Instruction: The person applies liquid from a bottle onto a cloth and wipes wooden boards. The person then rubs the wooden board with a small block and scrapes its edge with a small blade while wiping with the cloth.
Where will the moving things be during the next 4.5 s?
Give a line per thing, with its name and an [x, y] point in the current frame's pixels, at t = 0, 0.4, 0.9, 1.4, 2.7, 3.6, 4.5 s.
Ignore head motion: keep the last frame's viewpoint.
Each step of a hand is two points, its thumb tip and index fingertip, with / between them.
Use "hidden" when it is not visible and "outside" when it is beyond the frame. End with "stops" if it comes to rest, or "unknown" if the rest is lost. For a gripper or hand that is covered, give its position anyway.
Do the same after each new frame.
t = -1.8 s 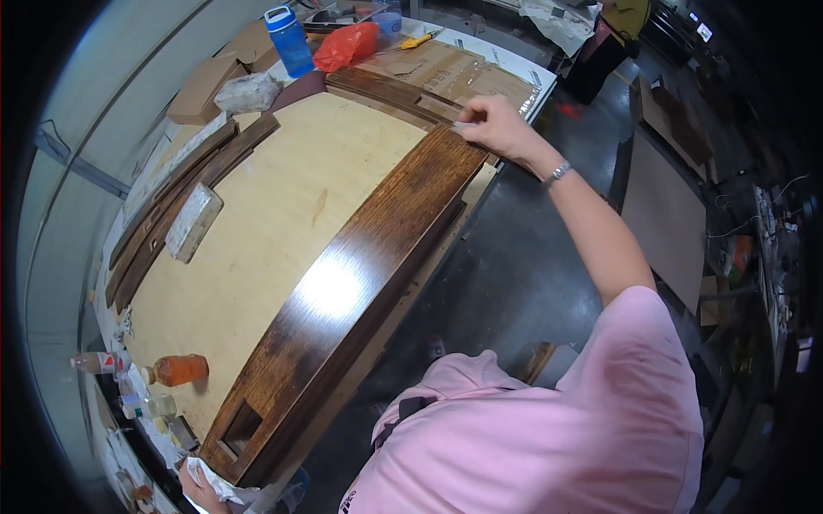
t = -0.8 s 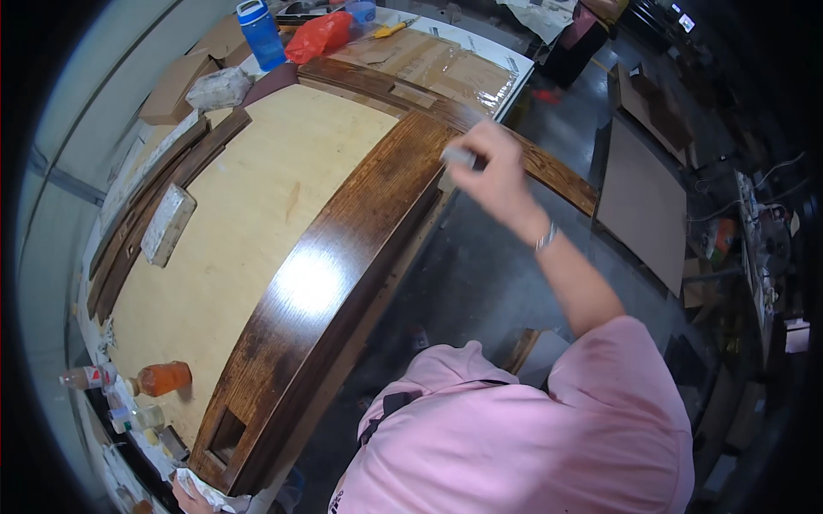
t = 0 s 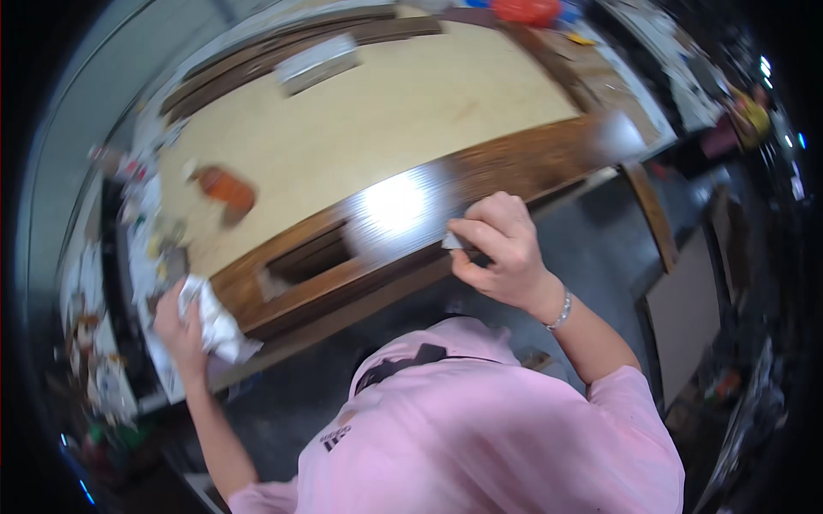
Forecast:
white cloth: [219, 326] [172, 391] [192, 403] [168, 389] [357, 277] [389, 272] [389, 273]
small gray block: [453, 240] [228, 339] [191, 358] [449, 241] [499, 135] [484, 140] [485, 137]
glossy wooden board with rectangular cutout: [379, 215] [379, 215] [379, 215] [379, 215] [368, 245] [358, 222] [375, 214]
left hand: [188, 307]/[180, 288] [145, 377]/[134, 357] [166, 395]/[157, 379] [134, 382]/[125, 361] [379, 253]/[382, 228] [389, 269]/[408, 236] [376, 274]/[400, 243]
right hand: [461, 247]/[454, 229] [242, 343]/[231, 342] [197, 358]/[186, 361] [439, 248]/[445, 240] [497, 138]/[493, 133] [479, 145]/[474, 135] [479, 143]/[476, 134]

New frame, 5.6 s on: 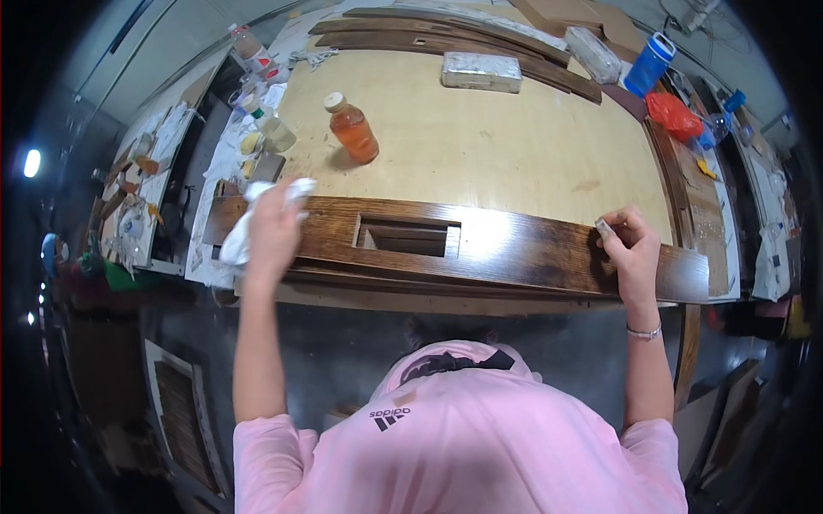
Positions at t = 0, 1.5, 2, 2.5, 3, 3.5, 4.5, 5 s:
white cloth: [255, 221] [317, 213] [321, 212] [322, 212] [320, 210] [337, 218] [425, 215] [430, 239]
small gray block: [604, 230] hidden hidden hidden hidden [523, 215] [492, 194] [401, 134]
left hand: [314, 194]/[315, 172] [303, 193]/[296, 194] [300, 192]/[295, 190] [301, 192]/[294, 194] [300, 191]/[295, 189] [333, 196]/[332, 179] [396, 219]/[415, 180] [413, 158]/[417, 144]
right hand: [603, 231]/[603, 231] [398, 224]/[393, 222] [383, 212]/[378, 211] [379, 205]/[381, 206] [383, 199]/[382, 198] [523, 220]/[523, 209] [491, 209]/[488, 191] [446, 259]/[460, 224]

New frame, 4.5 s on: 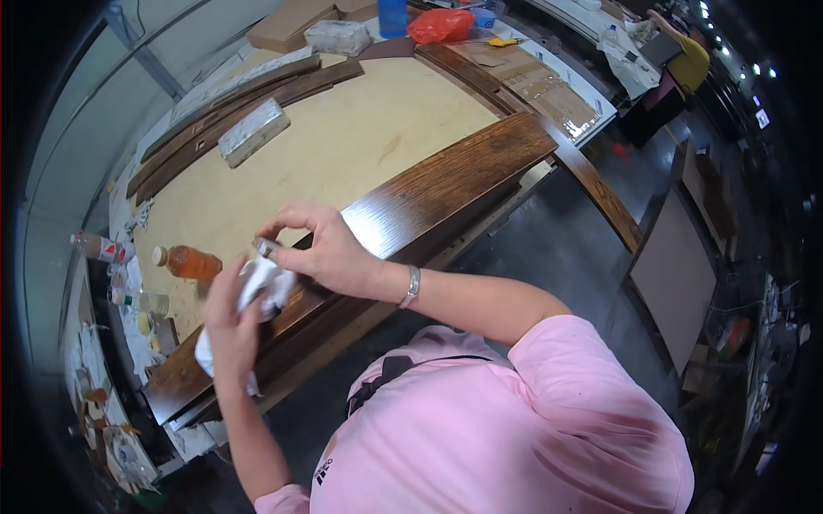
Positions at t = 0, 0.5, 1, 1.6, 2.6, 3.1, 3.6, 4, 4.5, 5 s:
white cloth: [261, 290] [261, 311] [503, 111] [505, 122] [506, 121] [506, 120] [506, 119] [514, 117] [502, 115] [503, 118]
small gray block: [266, 247] [194, 254] [220, 270] [226, 271] [228, 269] [230, 270] [233, 270] [178, 298] [205, 406] hidden
glossy wooden board with rectangular cutout: [360, 231] [360, 231] [360, 231] [360, 231] [320, 262] [320, 262] [319, 262] [354, 251] [389, 208] [397, 221]
left hand: [245, 310]/[234, 273] [212, 263]/[211, 250] [226, 278]/[230, 274] [231, 279]/[233, 278] [234, 279]/[235, 276] [236, 279]/[236, 275] [240, 280]/[239, 277] [192, 321]/[183, 307] [211, 412]/[206, 413] [227, 408]/[216, 402]
right hand: [272, 258]/[263, 246] [286, 315]/[273, 283] [501, 146]/[509, 140] [503, 172]/[501, 142] [510, 168]/[500, 135] [513, 171]/[503, 135] [515, 170]/[508, 136] [533, 158]/[524, 126] [522, 146]/[512, 129] [518, 144]/[514, 131]

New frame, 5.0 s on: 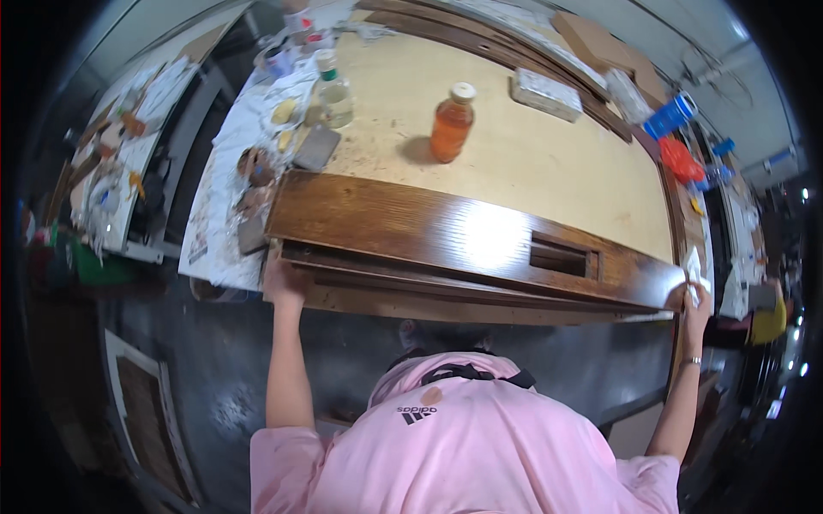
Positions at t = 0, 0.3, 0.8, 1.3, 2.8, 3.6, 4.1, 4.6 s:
white cloth: [693, 272] [690, 271] [686, 273] [697, 270] [695, 272] [681, 303] [711, 291] [701, 285]
glossy wooden board with rectangular cutout: [607, 270] [593, 264] [584, 259] [595, 267] [664, 278] [677, 286] stops
small metal blade: [281, 271] [272, 275] [259, 281] [244, 275] [675, 304] [677, 298] [632, 225] [637, 232]
left hand: [300, 266]/[289, 250] [294, 270]/[283, 264] [275, 286]/[262, 277] [252, 280]/[251, 272] [667, 292]/[677, 292] [667, 285]/[678, 285] [622, 224]/[624, 217] [628, 229]/[629, 221]
right hand: [688, 293]/[690, 284] [685, 294]/[688, 283] [675, 293]/[679, 283] [697, 294]/[698, 283] [694, 277]/[693, 272] [685, 306]/[685, 304] [708, 296]/[708, 292] [695, 301]/[696, 287]

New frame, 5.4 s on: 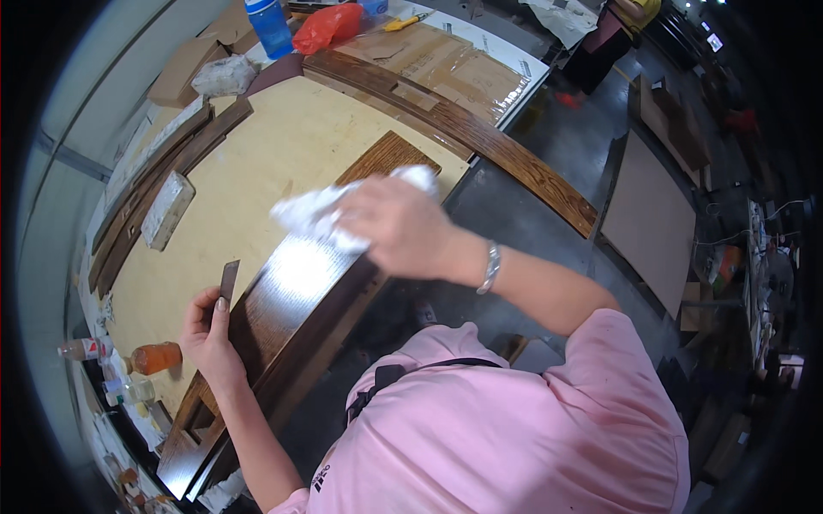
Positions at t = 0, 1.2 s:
white cloth: [332, 212] [408, 152]
glossy wooden board with rectangular cutout: [270, 308] [309, 277]
small metal blade: [228, 284] [383, 176]
left hand: [220, 299]/[217, 289] [357, 185]/[359, 177]
right hand: [373, 212]/[357, 205] [411, 201]/[370, 140]

